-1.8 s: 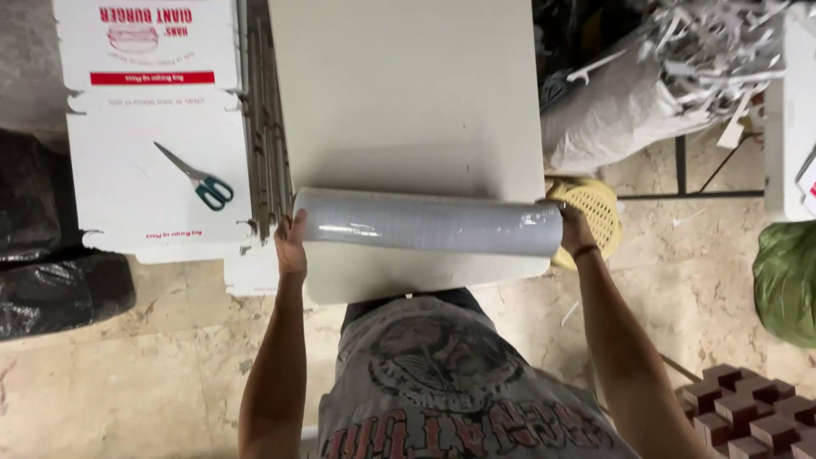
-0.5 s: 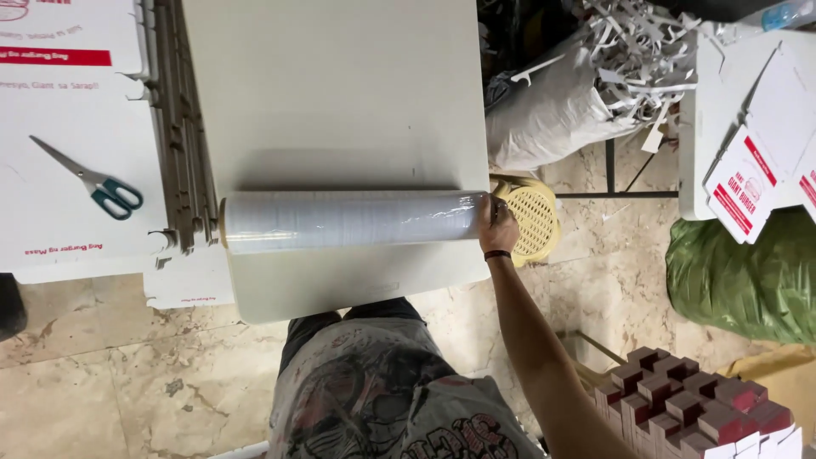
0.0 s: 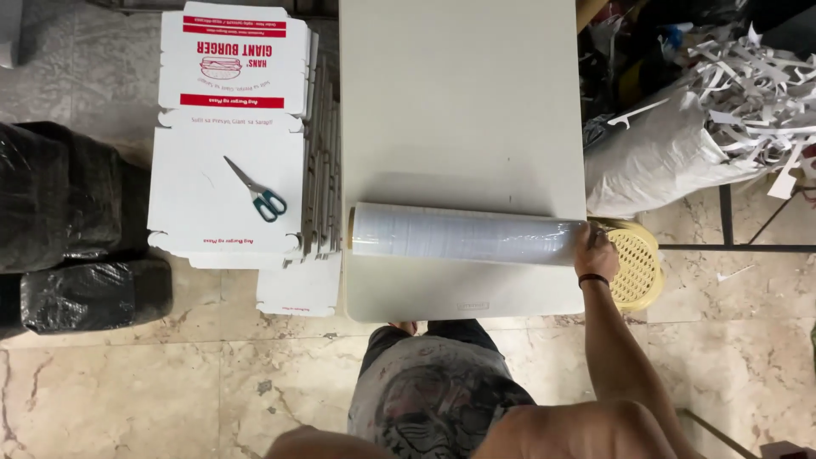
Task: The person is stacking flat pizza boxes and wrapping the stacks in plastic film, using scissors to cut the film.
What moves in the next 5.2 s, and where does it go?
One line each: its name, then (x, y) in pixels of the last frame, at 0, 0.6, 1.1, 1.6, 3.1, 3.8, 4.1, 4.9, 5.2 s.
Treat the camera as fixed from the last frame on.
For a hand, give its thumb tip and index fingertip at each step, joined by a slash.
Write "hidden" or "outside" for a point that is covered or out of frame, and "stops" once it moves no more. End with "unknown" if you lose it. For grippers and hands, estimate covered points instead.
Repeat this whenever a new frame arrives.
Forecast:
roll of clear plastic film: (469, 235) (458, 231) (468, 239) (466, 242) (471, 255) (471, 16) outside outside outside
right hand: (584, 223)/(591, 235) (582, 231)/(587, 225) (576, 249)/(571, 238) (576, 231)/(579, 231) (572, 257)/(568, 255) (573, 15)/(577, 21) outside outside (602, 6)/(604, 8)

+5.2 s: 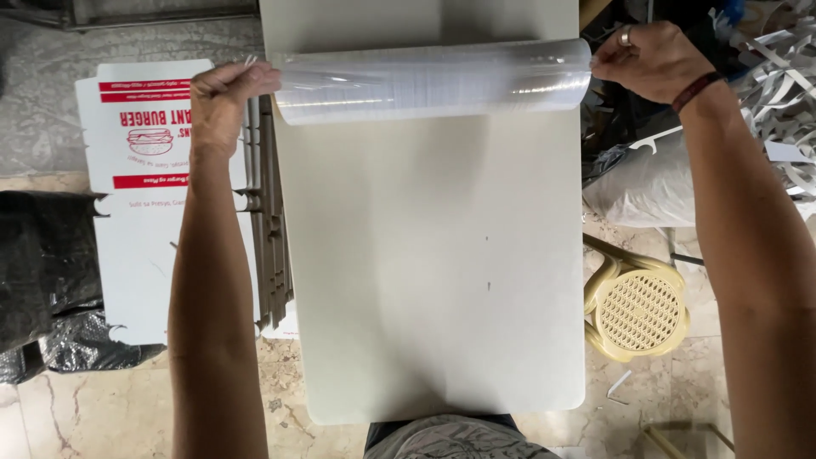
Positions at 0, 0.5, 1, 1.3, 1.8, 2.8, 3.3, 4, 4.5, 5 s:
roll of clear plastic film: (431, 82) (434, 136) (432, 245) (423, 354) (431, 383) (438, 304) (441, 324) (444, 333) (444, 348) (436, 356)
left hand: (262, 70)/(268, 66) (254, 174)/(262, 168) (233, 341)/(242, 330) outside outside (321, 365)/(283, 361) (312, 375)/(296, 393) (313, 379)/(305, 376) (291, 369)/(285, 355) (228, 272)/(190, 276)
right hand: (595, 68)/(599, 68) (620, 133)/(624, 130) (659, 271)/(659, 268) (677, 395)/(672, 392) outside (540, 406)/(544, 399) (567, 319)/(579, 306) (564, 333)/(585, 317) (564, 346)/(581, 323) (600, 345)/(616, 322)

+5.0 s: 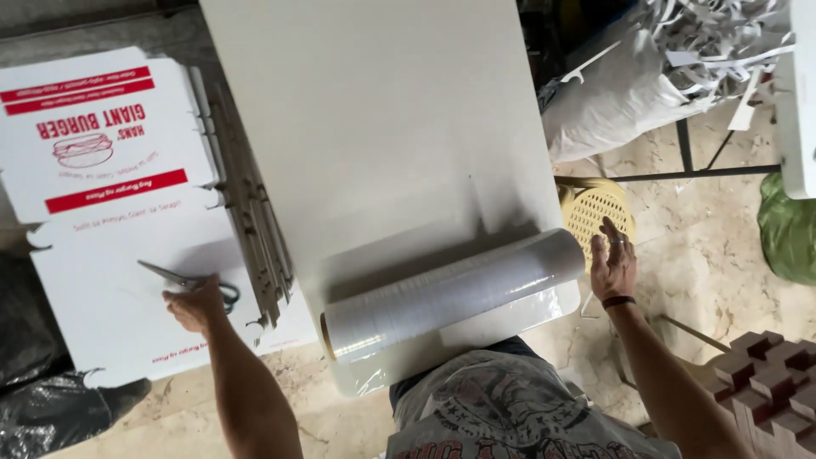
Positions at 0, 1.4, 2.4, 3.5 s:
roll of clear plastic film: (453, 295) (438, 246) (422, 175) (390, 51)
teal-handled scissors: (194, 284) (583, 199) (573, 139) (544, 16)
left hand: (215, 277)/(173, 290) (297, 254)/(294, 254) (289, 190)/(265, 170) (235, 48)/(218, 56)
right hand: (596, 235)/(600, 217) (562, 187)/(551, 180) (547, 132)/(547, 114) outside

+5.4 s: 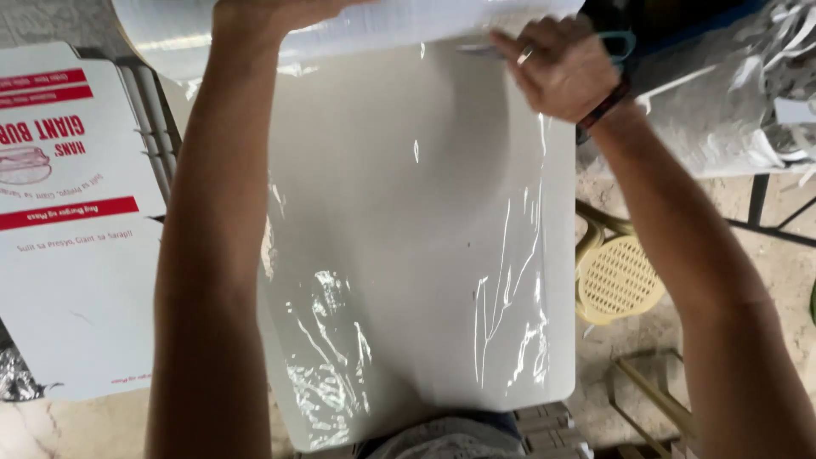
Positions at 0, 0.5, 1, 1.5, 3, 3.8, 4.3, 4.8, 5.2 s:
roll of clear plastic film: hidden (345, 8) (329, 9) (313, 10) stops
teal-handled scissors: (548, 48) (533, 54) (532, 54) (535, 84) hidden hidden hidden hidden hidden
right hand: (512, 58)/(494, 33) (488, 56)/(474, 53) (506, 78)/(491, 47) (518, 282)/(511, 264) outside/(504, 440) outside (157, 363)/(173, 340) outside (124, 375)/(144, 370)

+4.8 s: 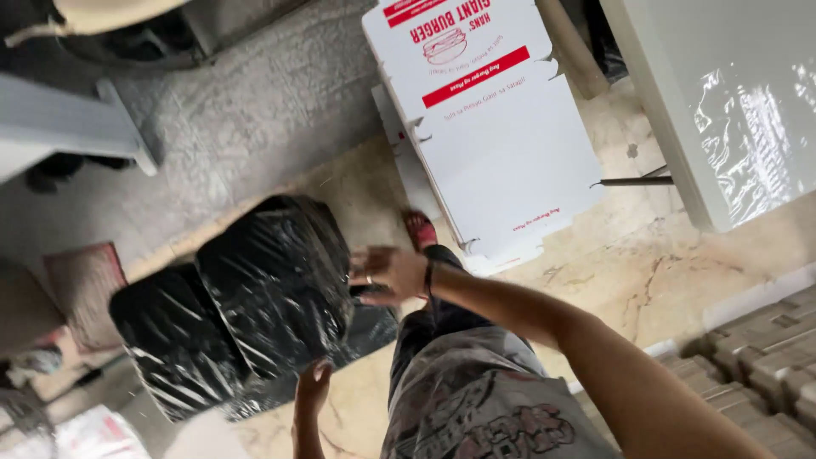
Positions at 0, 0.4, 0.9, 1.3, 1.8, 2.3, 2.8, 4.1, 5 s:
bundle of flat white and red boxes: (487, 108) (487, 108) (480, 127) (467, 111) (464, 99) (459, 113) (465, 115) (463, 116) (444, 132)
left hand: (332, 368)/(328, 361) (343, 195)/(338, 186) outside (438, 4)/outside outside (438, 7)/outside (443, 5)/outside (439, 9)/outside outside
right hand: (367, 298)/(357, 279) (522, 225)/(528, 225) (537, 220)/(530, 247) (533, 209)/(521, 243) (529, 204)/(523, 237) (531, 214)/(515, 243) (538, 207)/(520, 243) (538, 212)/(521, 246) (492, 233)/(471, 251)

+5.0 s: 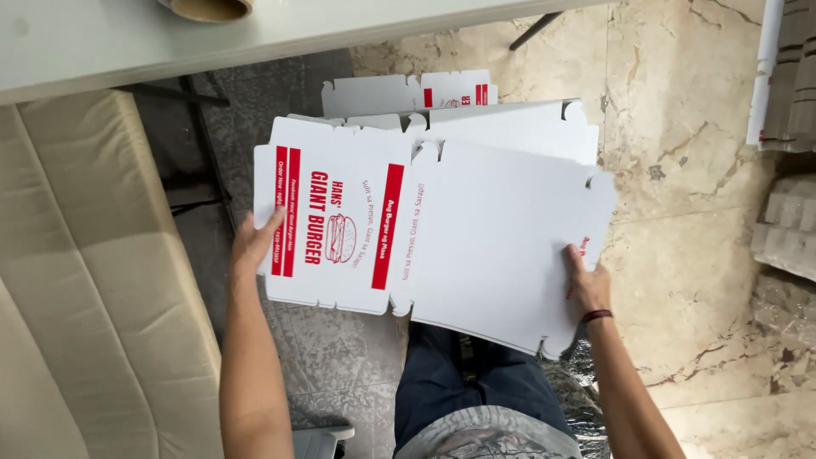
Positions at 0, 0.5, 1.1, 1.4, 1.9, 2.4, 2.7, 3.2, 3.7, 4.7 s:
bundle of flat white and red boxes: (425, 237) (415, 244) (412, 255) (411, 257) (409, 257) (411, 254) (412, 260) (437, 255) (491, 283) (476, 236)
left hand: (293, 205)/(265, 213) (284, 252)/(275, 275) (273, 276)/(287, 293) (274, 282)/(292, 294) (270, 284)/(292, 289) (272, 288)/(290, 287) (276, 279)/(286, 285) (250, 336)/(228, 315) (231, 322)/(233, 266) (218, 339)/(223, 262)
right hand: (567, 242)/(572, 265) (553, 206)/(573, 225) (548, 180)/(572, 186) (544, 189)/(569, 198) (534, 180)/(565, 190) (555, 160)/(567, 180) (547, 186)/(566, 194) (649, 243)/(643, 252) (725, 273)/(707, 207) (748, 239)/(762, 193)

